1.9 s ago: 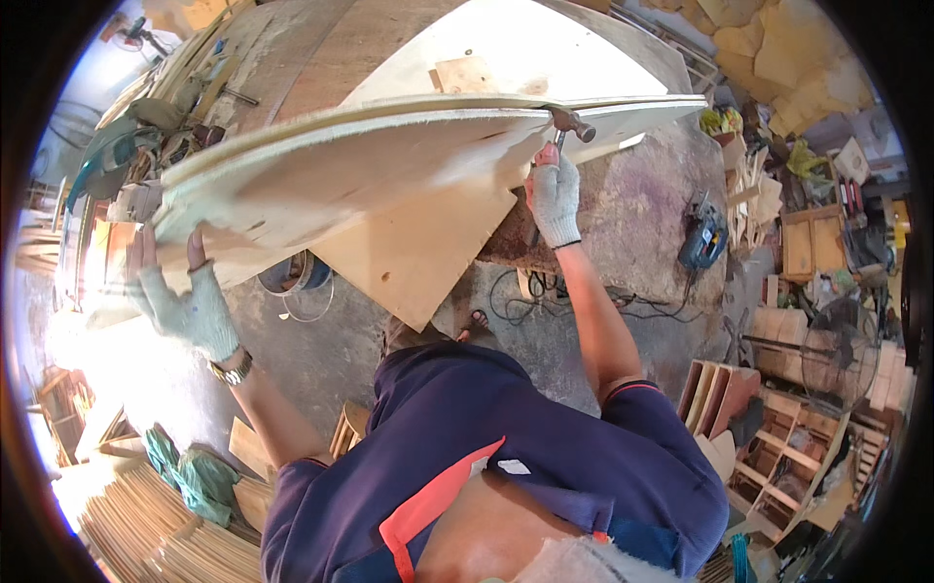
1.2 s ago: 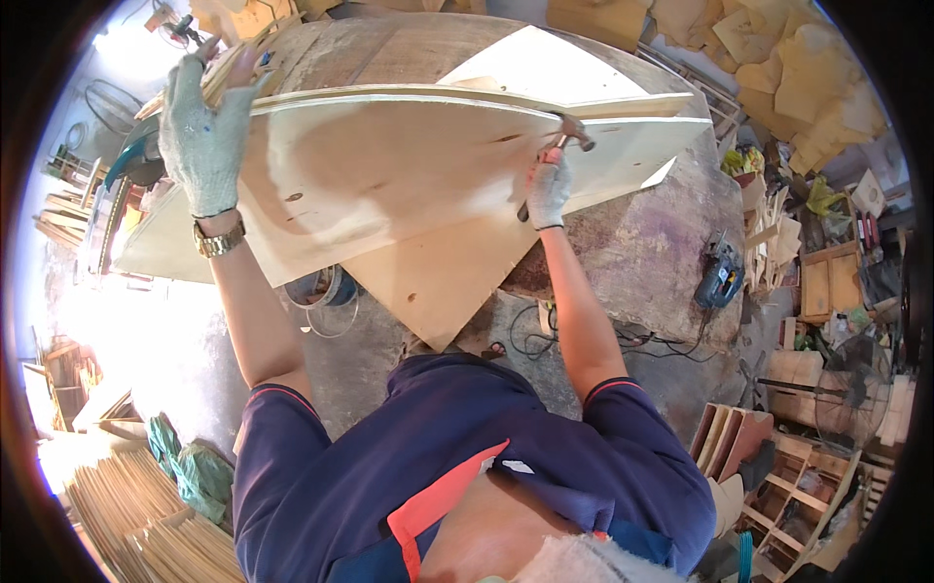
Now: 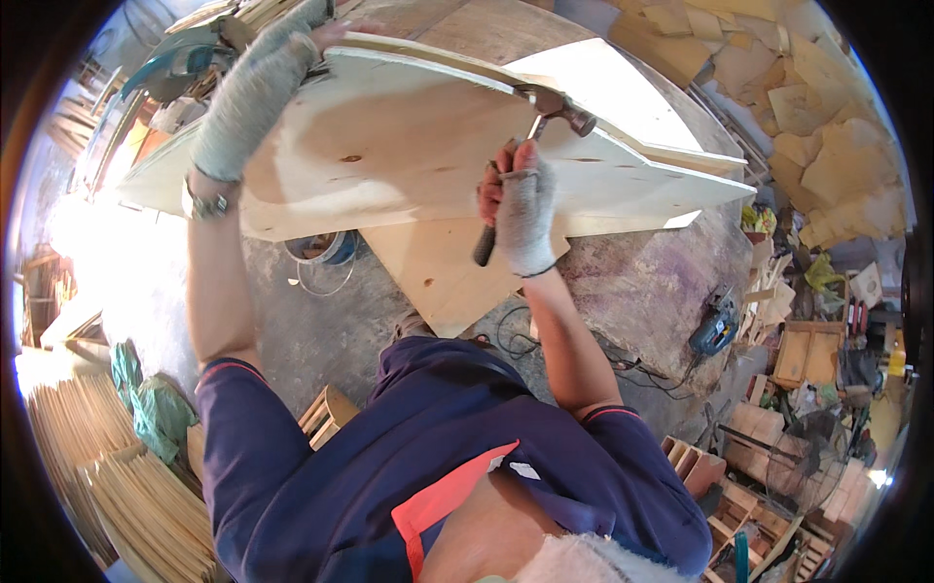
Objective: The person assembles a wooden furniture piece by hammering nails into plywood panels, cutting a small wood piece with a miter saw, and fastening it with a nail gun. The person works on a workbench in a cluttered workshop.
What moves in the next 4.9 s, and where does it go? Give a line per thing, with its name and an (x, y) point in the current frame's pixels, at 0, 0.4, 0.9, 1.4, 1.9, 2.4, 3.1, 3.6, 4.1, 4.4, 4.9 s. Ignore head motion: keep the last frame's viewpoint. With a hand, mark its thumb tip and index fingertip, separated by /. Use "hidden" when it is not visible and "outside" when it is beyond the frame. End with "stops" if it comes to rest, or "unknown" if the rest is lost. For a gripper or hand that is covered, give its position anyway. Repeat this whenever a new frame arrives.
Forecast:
claw hammer: (533, 137) (527, 123) (427, 92) (417, 242) (504, 298) (552, 353) (590, 342) (537, 332) (507, 324) (566, 325) (628, 256)
large shaped plywood panel with one white face: (430, 153) (423, 146) (460, 153) (450, 195) (458, 245) (426, 299) (438, 306) (444, 257) (466, 233) (469, 235) (461, 234)
large shaped tan plywood panel: (460, 61) (447, 50) (508, 69) (454, 105) (501, 110) stops
left hand: (347, 33)/(367, 0) (324, 64)/(338, 35) (305, 47)/(330, 18) outside (313, 90)/(324, 43) (209, 410)/(217, 380) (257, 396)/(245, 377) (274, 331)/(276, 320) (328, 299)/(339, 293) (324, 295)/(334, 292) (481, 281)/(452, 236)
right hand: (530, 142)/(503, 173) (533, 120)/(506, 162) (418, 87)/(407, 144) (415, 246)/(406, 266) (464, 317)/(466, 306) (504, 345)/(501, 348) (550, 327)/(537, 342) (508, 324)/(500, 330) (495, 338)/(500, 350) (544, 340)/(546, 339) (620, 265)/(614, 268)

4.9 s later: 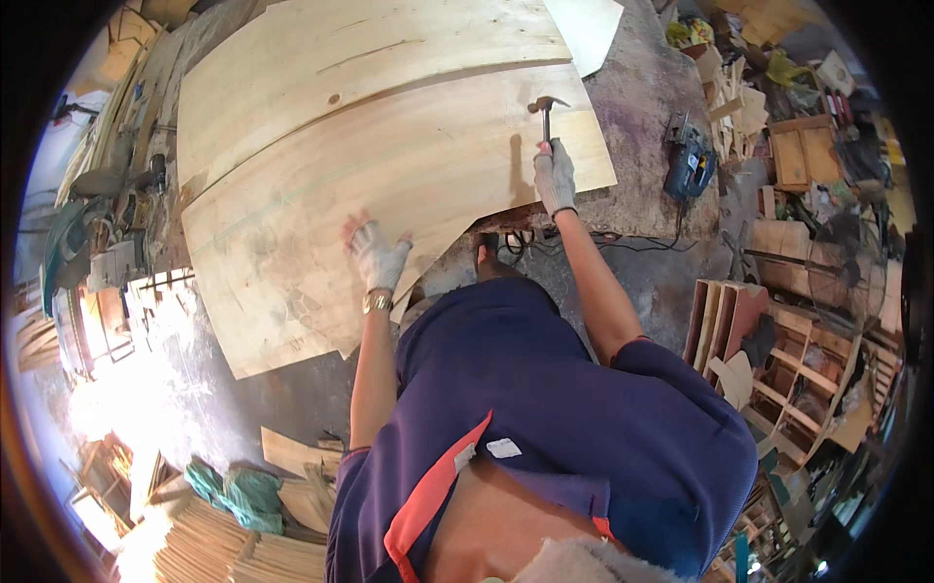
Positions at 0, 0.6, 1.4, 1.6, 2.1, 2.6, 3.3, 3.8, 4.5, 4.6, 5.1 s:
claw hammer: (547, 131) (504, 120) (490, 40) (494, 40) (486, 41) (270, 79) (226, 91) (225, 96) (377, 133) (344, 168) (208, 275)
large shaped plywood panel with one white face: (391, 189) (392, 190) (373, 221) stops
left hand: (410, 237)/(359, 213) (413, 231)/(375, 211) (403, 223)/(362, 208) (381, 174)/(338, 163) (366, 134)/(330, 121) (377, 126)/(339, 118) (391, 117)/(352, 110) (391, 117)/(355, 110) (376, 149)/(388, 150) (364, 178)/(374, 173) (219, 275)/(225, 277)
right hand: (543, 146)/(540, 150) (510, 141)/(515, 140) (494, 64)/(494, 40) (502, 67)/(500, 48) (491, 61)/(491, 44) (294, 84)/(289, 77) (238, 97)/(233, 92) (233, 97)/(235, 93) (390, 173)/(389, 144) (369, 209)/(361, 170) (391, 226)/(386, 225)

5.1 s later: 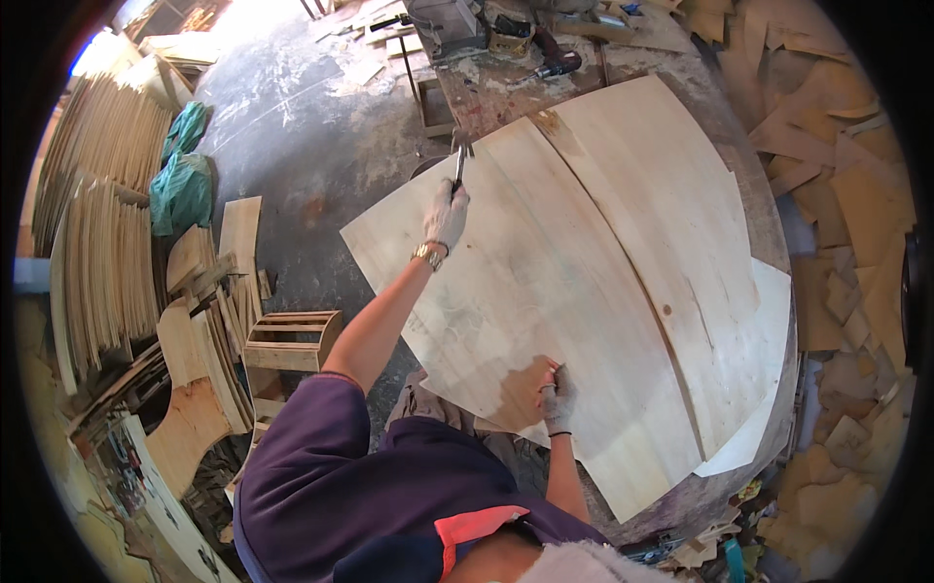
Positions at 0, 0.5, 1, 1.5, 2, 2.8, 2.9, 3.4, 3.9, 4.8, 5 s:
claw hammer: (460, 168) (487, 218) (558, 434) (443, 457) (483, 355) hidden hidden hidden hidden hidden hidden
large shaped plywood panel with one white face: (543, 306) (543, 306) (543, 306) (543, 306) (543, 306) (543, 306) (543, 306) (543, 306) (556, 305) (543, 347) (572, 315)
left hand: (464, 186)/(459, 190) (490, 249)/(479, 241) (522, 412)/(543, 411) (580, 380)/(615, 375) (594, 398)/(629, 379) (576, 391)/(613, 389) (573, 389)/(609, 384) (576, 418)/(605, 397) (431, 346)/(463, 328) (308, 252)/(307, 222) (395, 210)/(387, 113)
right hand: (548, 371)/(545, 361) (554, 372)/(548, 373) (543, 429)/(543, 421) (434, 463)/(430, 457) (473, 362)/(467, 358) (547, 334)/(550, 330) (541, 337)/(549, 336) (528, 426)/(530, 418) (592, 429)/(577, 427) (607, 552)/(609, 520) (641, 576)/(651, 551)

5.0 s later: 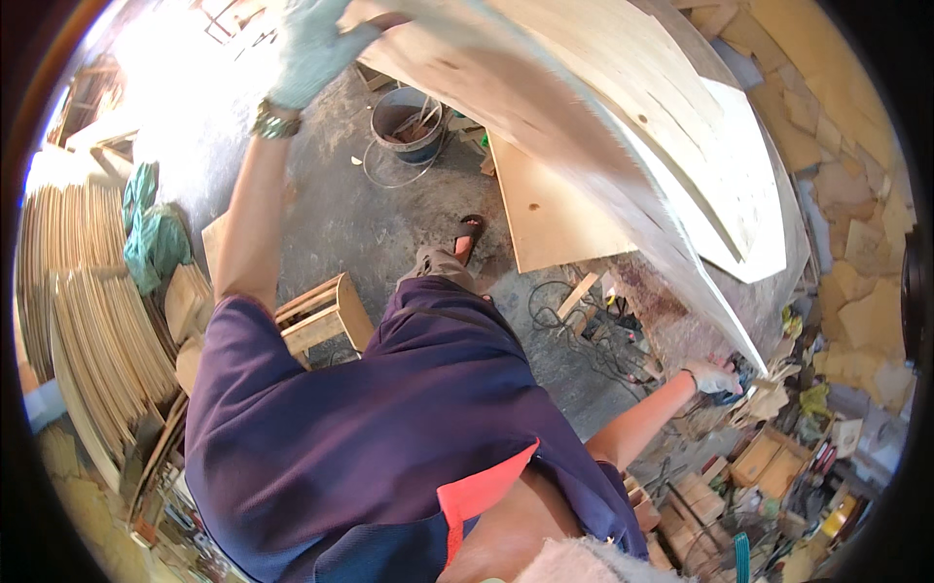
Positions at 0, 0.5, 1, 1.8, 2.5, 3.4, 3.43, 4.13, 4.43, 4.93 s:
large shaped plywood panel with one white face: (562, 138) (557, 100) (511, 149) (466, 202) (480, 184) (492, 186) (496, 184) (578, 168) (575, 159) (581, 157)
large shaped tan plywood panel: (649, 80) (649, 80) (649, 80) (639, 97) (661, 73) stops
small rectangular plywood piece with a round knot: hidden hidden hidden hidden (698, 147) (704, 268) (707, 279) (695, 271) (700, 253) (696, 241)
left hand: (395, 32)/outside (392, 88)/(431, 100) (327, 163)/(336, 157) (297, 209)/(308, 204) (309, 181)/(325, 176) (345, 157)/(362, 145) (363, 152)/(380, 143) (625, 271)/(638, 230) (636, 242)/(647, 206) (635, 246)/(646, 211)
right hand: (743, 392)/(737, 369) (782, 345)/(773, 337) (734, 283)/(721, 294) (610, 117)/(595, 117) (691, 125)/(689, 133) (699, 307)/(685, 308) (701, 317)/(687, 318) (702, 314)/(689, 318) (709, 292)/(707, 286) (712, 285)/(712, 281)

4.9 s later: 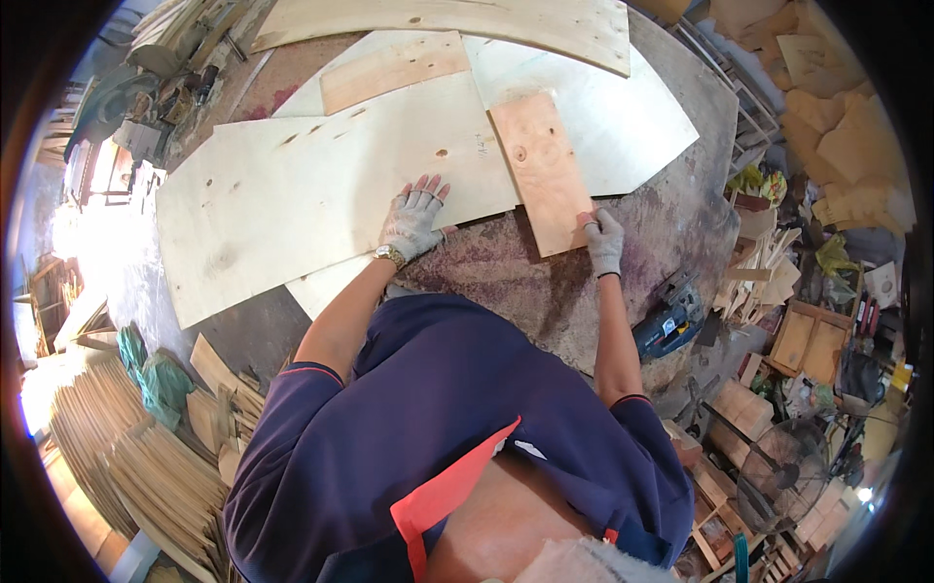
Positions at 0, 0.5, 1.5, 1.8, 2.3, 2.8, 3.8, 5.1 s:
small rectangular plywood piece with a round knot: (543, 172) (602, 143) (593, 153) (572, 142) (531, 146) (523, 137) stops
left hand: (452, 229)/(444, 185) (467, 210)/(453, 171) (484, 192)/(477, 162) (483, 190)/(476, 161) (497, 209)/(490, 163) (513, 218)/(509, 169) stops
right hand: (590, 212)/(592, 206) (630, 205)/(629, 199) (621, 208)/(616, 221) (601, 194)/(598, 207) (549, 228)/(555, 165) (540, 211)/(545, 154) stops

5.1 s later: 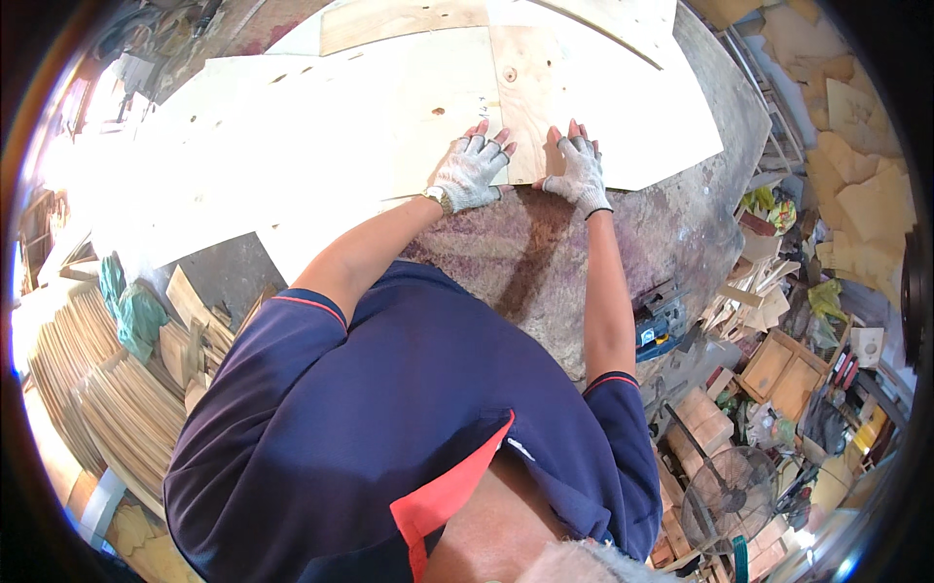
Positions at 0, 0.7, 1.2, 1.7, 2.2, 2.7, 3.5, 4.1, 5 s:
left hand: (506, 188)/(511, 143) (442, 226)/(436, 184) (312, 306)/(309, 310) (232, 348)/(237, 349) (240, 376)/(246, 379) (241, 377)/(248, 380) (242, 376)/(247, 377) (213, 314)/(212, 311) (493, 136)/(516, 107)
right hand: (536, 187)/(556, 128) (559, 146)/(578, 117) (564, 108)/(593, 100) (251, 234)/(241, 217) (208, 274)/(199, 266) (216, 305)/(210, 300) (220, 306)/(212, 303) (272, 233)/(267, 217) (539, 201)/(550, 164)

